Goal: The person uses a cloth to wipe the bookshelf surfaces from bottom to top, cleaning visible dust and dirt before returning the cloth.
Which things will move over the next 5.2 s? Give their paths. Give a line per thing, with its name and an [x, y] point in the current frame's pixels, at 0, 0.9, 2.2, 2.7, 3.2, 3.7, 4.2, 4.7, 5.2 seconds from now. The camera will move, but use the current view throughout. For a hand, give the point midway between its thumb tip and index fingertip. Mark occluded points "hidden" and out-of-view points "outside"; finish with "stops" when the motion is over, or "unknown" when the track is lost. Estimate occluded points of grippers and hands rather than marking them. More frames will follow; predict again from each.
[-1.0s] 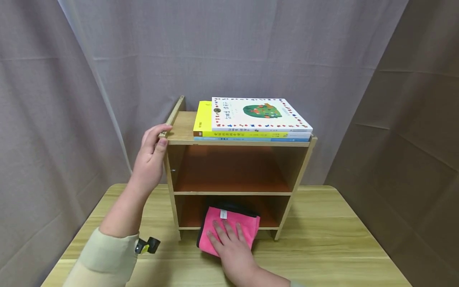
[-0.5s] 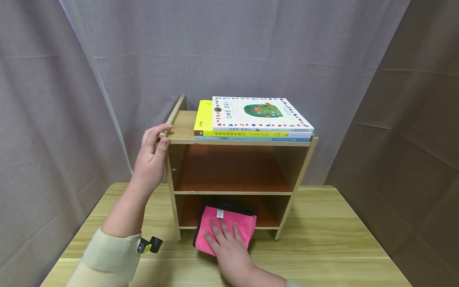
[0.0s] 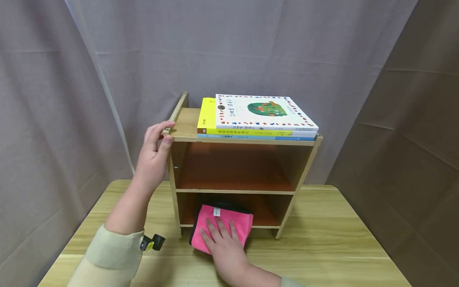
pink cloth with black trim: [222, 228] [213, 228] [206, 225] [205, 225] [206, 225] [205, 226] [202, 230] [198, 230] [198, 213]
right hand: [218, 235] [208, 236] [202, 236] [203, 234] [204, 233] [206, 232] [202, 236] [194, 240] [190, 226]

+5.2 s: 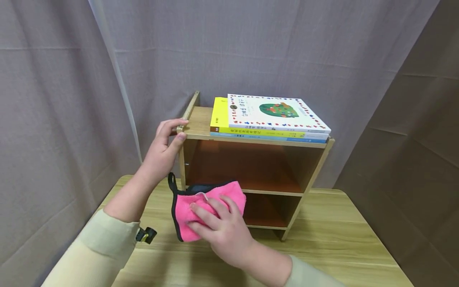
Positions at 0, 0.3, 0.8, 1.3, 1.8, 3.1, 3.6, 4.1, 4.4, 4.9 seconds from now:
pink cloth with black trim: [208, 210] [206, 202] [201, 200] [197, 203] [196, 205] [198, 213] [199, 217] [200, 219] stops
right hand: [200, 222] [198, 212] [194, 208] [189, 214] [191, 213] [196, 222] [198, 228] [199, 230] [201, 231] [203, 233]

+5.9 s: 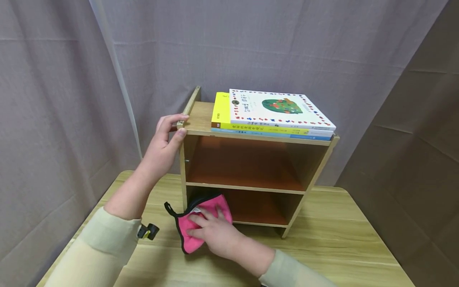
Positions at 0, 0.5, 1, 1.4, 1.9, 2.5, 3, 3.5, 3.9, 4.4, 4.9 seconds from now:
pink cloth with black trim: [203, 221] [204, 220] [205, 220] [205, 220] [211, 220] [224, 225] [235, 229] [249, 225] [264, 210] [275, 189] [288, 170]
right hand: [207, 232] [205, 232] [206, 230] [207, 228] [212, 226] [222, 230] [232, 235] [243, 235] [253, 224] [263, 201] [279, 184]

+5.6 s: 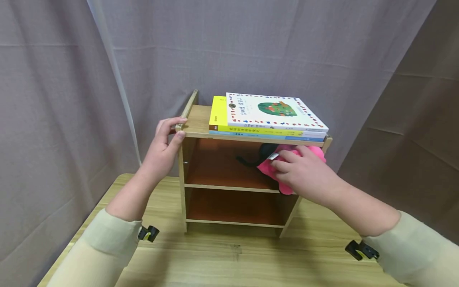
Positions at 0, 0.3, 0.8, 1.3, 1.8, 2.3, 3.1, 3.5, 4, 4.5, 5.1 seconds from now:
pink cloth with black trim: [290, 166] [293, 166] [296, 166] [297, 167] [295, 166] [293, 166] [286, 168] [281, 173] [278, 178] [276, 177] [271, 177]
right hand: [289, 181] [293, 178] [296, 180] [294, 179] [284, 178] [286, 173] [274, 178] [270, 183] [266, 185] [265, 182] [258, 182]

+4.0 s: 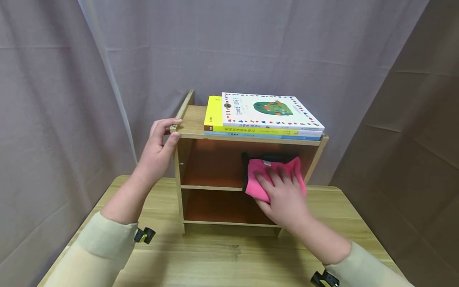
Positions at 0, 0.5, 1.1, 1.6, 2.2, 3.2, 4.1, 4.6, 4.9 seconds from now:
pink cloth with black trim: [275, 178] [273, 177] [268, 176] [260, 176] [253, 176] [244, 176] [234, 176] [228, 176] [225, 176]
right hand: [263, 185] [262, 182] [255, 182] [247, 182] [240, 182] [231, 185] [221, 186] [215, 186] [212, 185]

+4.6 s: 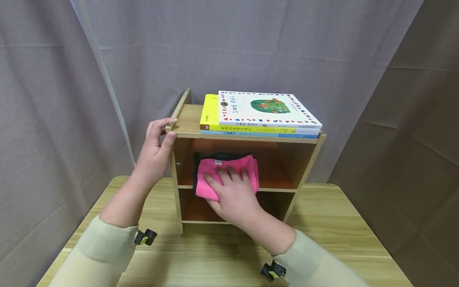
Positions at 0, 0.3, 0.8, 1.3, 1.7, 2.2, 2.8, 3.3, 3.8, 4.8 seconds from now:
pink cloth with black trim: [226, 175] [222, 176] [217, 176] [209, 177] [206, 176] [208, 174] [214, 165] [216, 157] [207, 156] [182, 159]
right hand: [213, 185] [210, 185] [203, 185] [196, 186] [195, 187] [199, 179] [207, 165] [215, 152] [210, 144] [184, 153]

